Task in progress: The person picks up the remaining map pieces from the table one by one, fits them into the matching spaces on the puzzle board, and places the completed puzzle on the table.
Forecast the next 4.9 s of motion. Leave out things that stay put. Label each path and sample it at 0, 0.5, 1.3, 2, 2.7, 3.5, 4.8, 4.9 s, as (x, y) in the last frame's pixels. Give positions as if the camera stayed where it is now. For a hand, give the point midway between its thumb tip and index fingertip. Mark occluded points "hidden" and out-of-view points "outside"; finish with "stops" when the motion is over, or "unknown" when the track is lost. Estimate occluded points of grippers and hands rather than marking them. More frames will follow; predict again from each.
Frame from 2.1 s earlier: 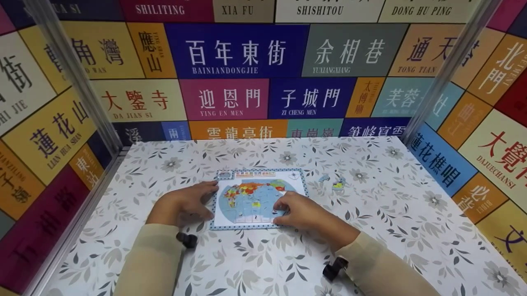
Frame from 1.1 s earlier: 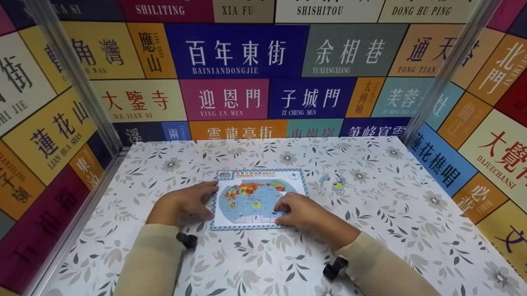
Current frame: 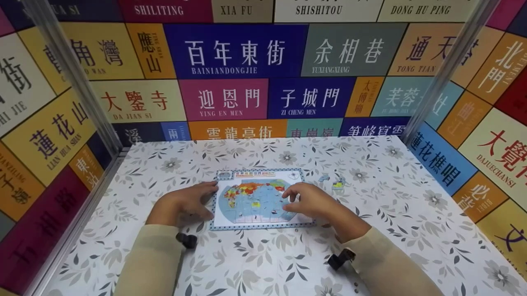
yellow-green and blue map puzzle piece: (338, 185) (338, 185) (338, 185) (338, 185) (339, 182) (338, 180) (333, 176) (332, 176)
right hand: (288, 200) (306, 182) (335, 167) (343, 172) (342, 176) (343, 177) (337, 174) (336, 173)

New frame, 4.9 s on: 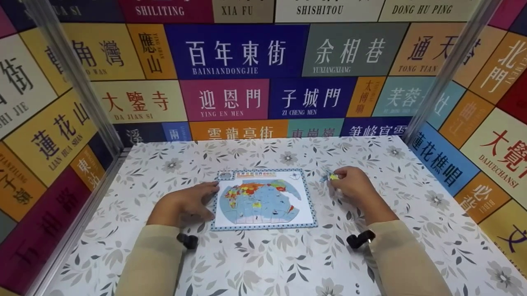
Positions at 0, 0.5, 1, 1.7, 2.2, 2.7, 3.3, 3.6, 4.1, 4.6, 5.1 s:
yellow-green and blue map puzzle piece: (333, 176) (324, 176) (318, 179) (305, 185) (298, 192) (296, 198) stops
right hand: (337, 174) (329, 174) (321, 176) (308, 182) (301, 190) (299, 196) stops

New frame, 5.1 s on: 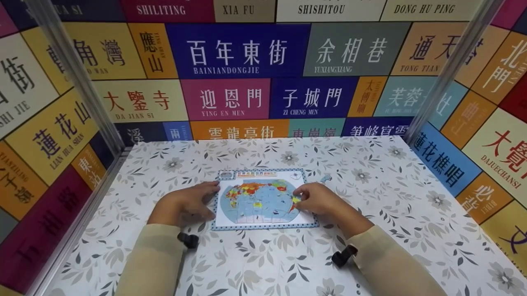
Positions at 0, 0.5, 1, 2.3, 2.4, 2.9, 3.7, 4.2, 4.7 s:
right hand: (299, 196) (303, 191) (320, 179) (333, 172) (332, 172) (331, 174) stops

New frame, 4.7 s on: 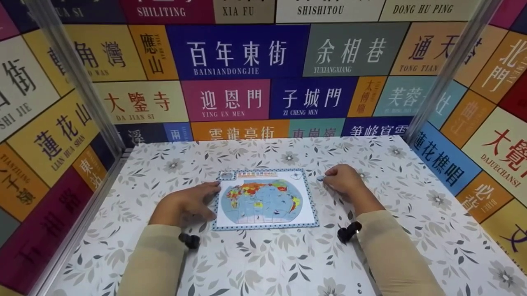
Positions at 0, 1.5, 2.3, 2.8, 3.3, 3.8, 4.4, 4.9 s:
light blue map puzzle piece: (321, 178) (259, 180) (237, 184) stops
right hand: (329, 174) (268, 173) (246, 179) (245, 178) (243, 179) (245, 176) (252, 172) (263, 169)

